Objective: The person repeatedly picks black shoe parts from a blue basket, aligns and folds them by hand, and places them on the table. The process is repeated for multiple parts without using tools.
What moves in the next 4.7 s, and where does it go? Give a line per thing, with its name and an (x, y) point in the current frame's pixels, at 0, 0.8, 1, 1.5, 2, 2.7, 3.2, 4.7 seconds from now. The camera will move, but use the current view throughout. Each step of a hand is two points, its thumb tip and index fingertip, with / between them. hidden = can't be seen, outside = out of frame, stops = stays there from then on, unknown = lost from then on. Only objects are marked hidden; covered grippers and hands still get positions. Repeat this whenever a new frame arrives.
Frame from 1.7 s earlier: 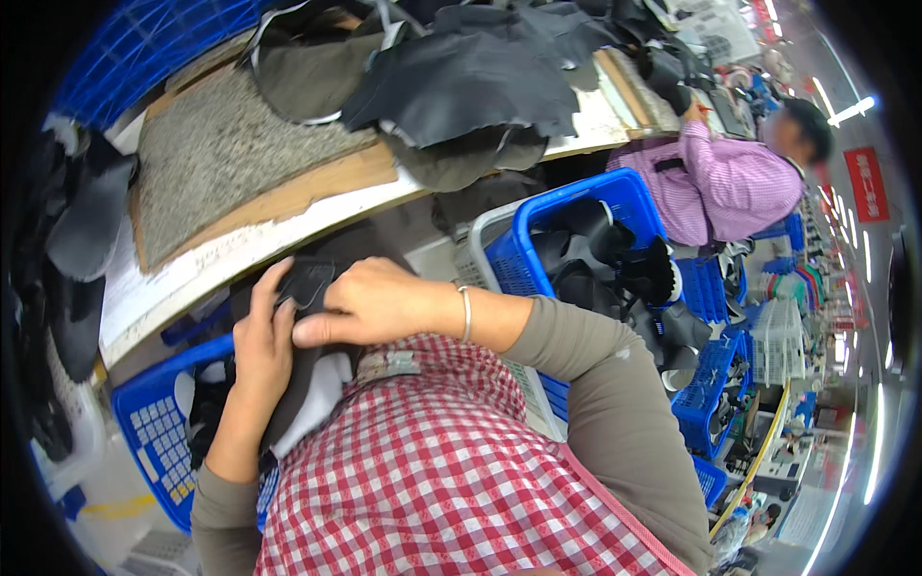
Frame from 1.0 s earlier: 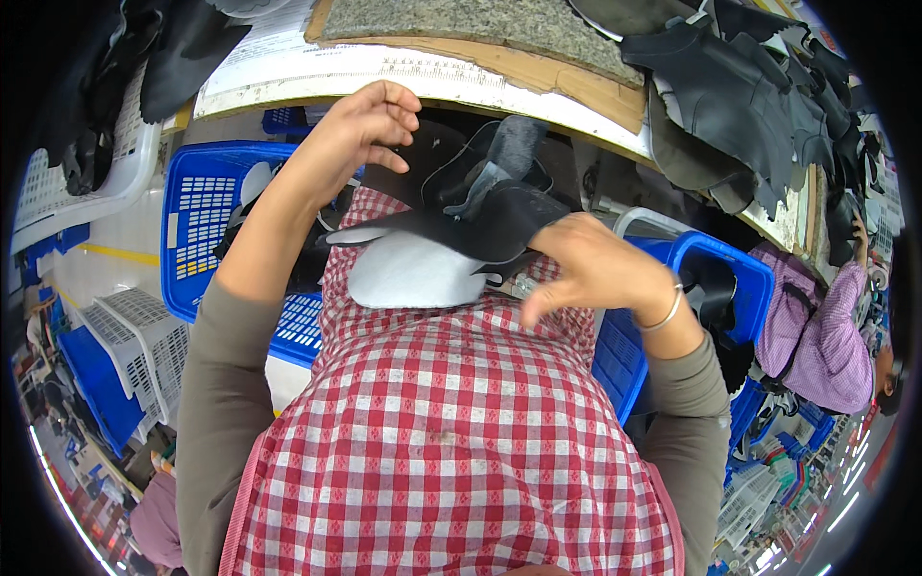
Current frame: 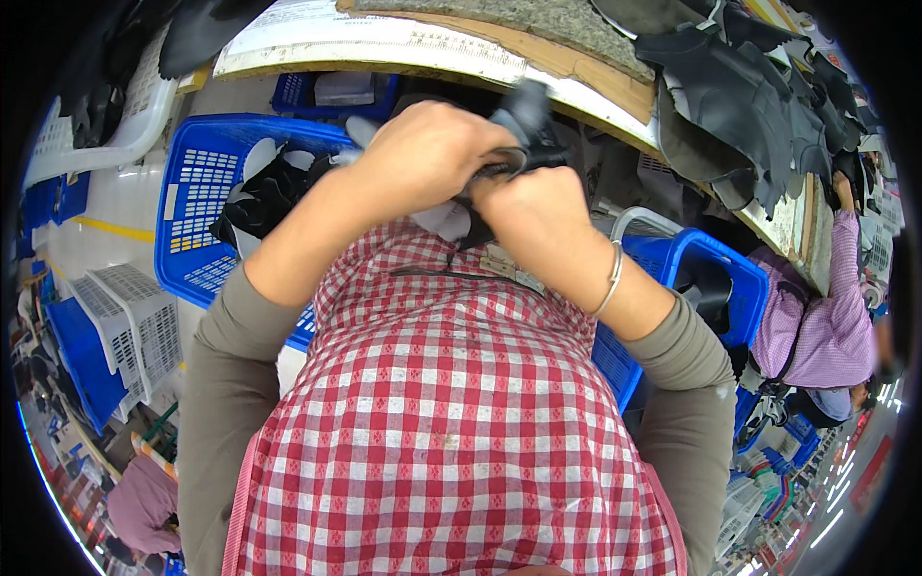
black leather shoe upper: (490, 170) (473, 188) (458, 189) (466, 211) (470, 209) (468, 216) (472, 211) (487, 199)
left hand: (494, 156)/(512, 145) (434, 148)/(444, 141) (467, 163)/(470, 163) (466, 193)/(474, 189) (461, 186)/(470, 179) (461, 184)/(470, 179) (469, 192)/(471, 189) (504, 201)/(505, 182)
right hand: (494, 208)/(493, 204) (487, 192)/(477, 172) (487, 198)/(484, 182) (505, 208)/(506, 192) (496, 205)/(511, 186) (499, 199)/(513, 178) (520, 180)/(542, 152) (523, 185)/(543, 143)

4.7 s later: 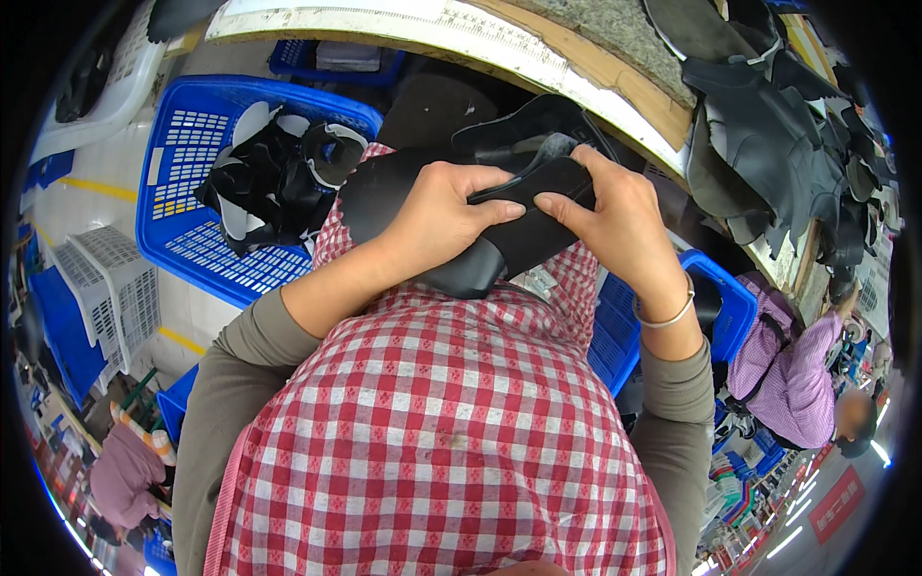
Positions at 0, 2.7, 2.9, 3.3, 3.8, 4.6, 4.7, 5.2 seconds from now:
black leather shoe upper: (501, 209) (511, 222) (515, 232) (497, 205) (494, 189) (765, 170) stops
left hand: (519, 215)/(522, 192) (527, 192)/(519, 197) (521, 207)/(510, 198) (486, 172)/(479, 172) (453, 140)/(455, 118) unknown
right hand: (542, 201)/(569, 157) (580, 206)/(579, 209) (586, 218)/(582, 224) (544, 218)/(560, 222) (570, 223)/(572, 229) (745, 180)/(747, 172) (756, 206)/(742, 199) (713, 155)/(716, 161)

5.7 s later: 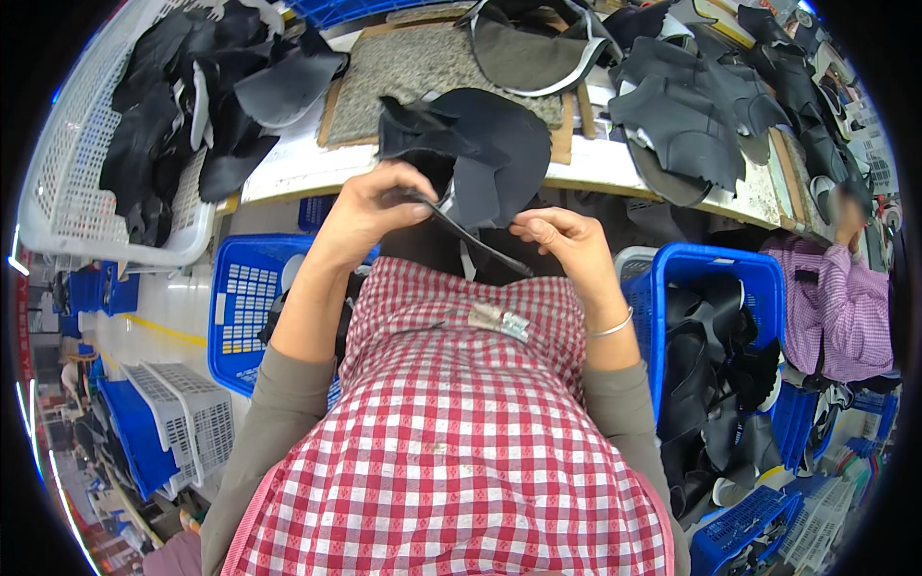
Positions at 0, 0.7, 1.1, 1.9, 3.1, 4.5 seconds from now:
black leather shoe upper: (468, 158) (468, 138) (486, 87) (473, 73) (483, 120) (479, 80)
left hand: (421, 221)/(425, 198) (419, 189)/(424, 166) (412, 118)/(415, 97) (402, 129)/(429, 113) (409, 179)/(428, 154) (444, 114)/(454, 114)
right hand: (527, 218)/(518, 215) (514, 193)/(507, 171) (609, 108)/(592, 101) (530, 117)/(517, 69) (509, 215)/(495, 189) (515, 112)/(509, 115)

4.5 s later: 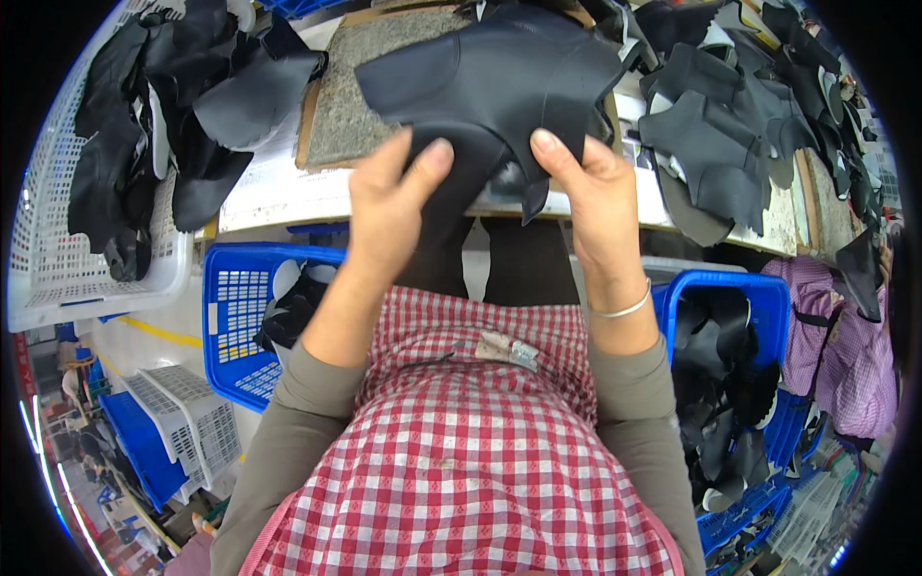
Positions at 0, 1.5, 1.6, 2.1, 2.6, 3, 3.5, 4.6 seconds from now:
black leather shoe upper: (490, 104) (486, 290) (494, 296) (491, 298) (486, 293) (489, 298) (446, 336) (494, 332)
left hand: (443, 145)/(456, 139) (472, 321)/(477, 308) (477, 325)/(483, 315) (478, 311)/(492, 300) (468, 313)/(484, 297) (483, 314)/(481, 310) (431, 301)/(432, 290) (477, 304)/(495, 299)
right hand: (533, 144)/(524, 144) (495, 337)/(499, 328) (495, 335)/(507, 321) (499, 317)/(526, 322) (492, 313)/(516, 318) (503, 305)/(511, 302) (459, 329)/(486, 322) (503, 331)/(503, 319)

